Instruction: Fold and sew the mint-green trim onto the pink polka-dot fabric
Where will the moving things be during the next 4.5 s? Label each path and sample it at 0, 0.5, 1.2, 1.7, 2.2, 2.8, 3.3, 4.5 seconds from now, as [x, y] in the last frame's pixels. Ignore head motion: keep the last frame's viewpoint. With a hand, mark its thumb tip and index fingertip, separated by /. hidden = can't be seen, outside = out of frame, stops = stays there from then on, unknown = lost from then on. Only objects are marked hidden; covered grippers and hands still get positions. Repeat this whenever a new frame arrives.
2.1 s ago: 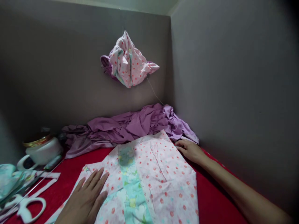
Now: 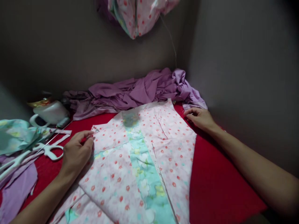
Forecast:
pink polka-dot fabric with mint stripe: [145, 159] [145, 159] [145, 159] [145, 159] [146, 146] [138, 153] [138, 158] [129, 157]
left hand: [92, 139]/[94, 135] [127, 213]/[130, 220] [86, 154]/[87, 154] [85, 155]/[87, 157] [86, 156]/[90, 159] [87, 157]/[91, 158] [78, 157]/[74, 165] [120, 143]/[118, 149]
right hand: [187, 117]/[185, 116] [191, 194]/[185, 193] [175, 148]/[167, 139] [175, 130]/[172, 128] [169, 109]/[171, 110] [157, 149]/[152, 151] [184, 134]/[191, 141] [140, 178]/[141, 184]

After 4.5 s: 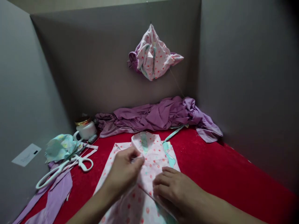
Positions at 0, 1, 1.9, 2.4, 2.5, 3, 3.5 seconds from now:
pink polka-dot fabric with mint stripe: [147, 174] [156, 165] [144, 147] [216, 137] [208, 154] [210, 150] [217, 149]
left hand: [143, 159]/[141, 164] [157, 183]/[163, 183] [127, 142]/[129, 143] [134, 165]/[135, 169] [133, 165]/[135, 169] [131, 168]/[134, 171] [131, 169]/[132, 170]
right hand: [159, 195]/[160, 202] [176, 192]/[159, 180] [150, 148]/[144, 144] [230, 133]/[224, 133] [233, 146]/[230, 140] [196, 154]/[192, 145] [190, 161]/[182, 150]

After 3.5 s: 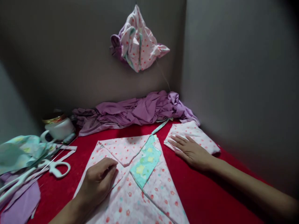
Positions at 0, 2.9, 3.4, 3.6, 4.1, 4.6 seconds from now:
pink polka-dot fabric with mint patch: [131, 180] [111, 165] [109, 172] stops
mint-green trim strip: [160, 126] [172, 143] [180, 178] [180, 179] [180, 181] [179, 176]
left hand: [116, 167]/[118, 168] [162, 174]/[166, 179] [156, 166]/[163, 164] unknown
right hand: [174, 152]/[167, 142] [176, 145]/[173, 147] unknown

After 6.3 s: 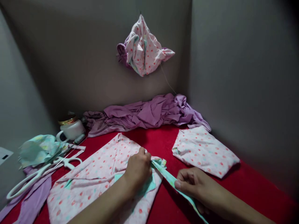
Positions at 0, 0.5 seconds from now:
mint-green trim strip: [175, 184] [168, 194]
left hand: [147, 161]/[149, 163] [142, 157]/[144, 159]
right hand: [168, 183]/[181, 188] [177, 210]/[191, 220]

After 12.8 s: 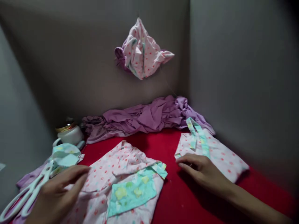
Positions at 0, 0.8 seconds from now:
pink polka-dot fabric with mint patch: [119, 187] [116, 173]
left hand: [85, 177]/[88, 173] [154, 175]/[157, 174]
right hand: [178, 164]/[174, 165] [162, 169]/[159, 172]

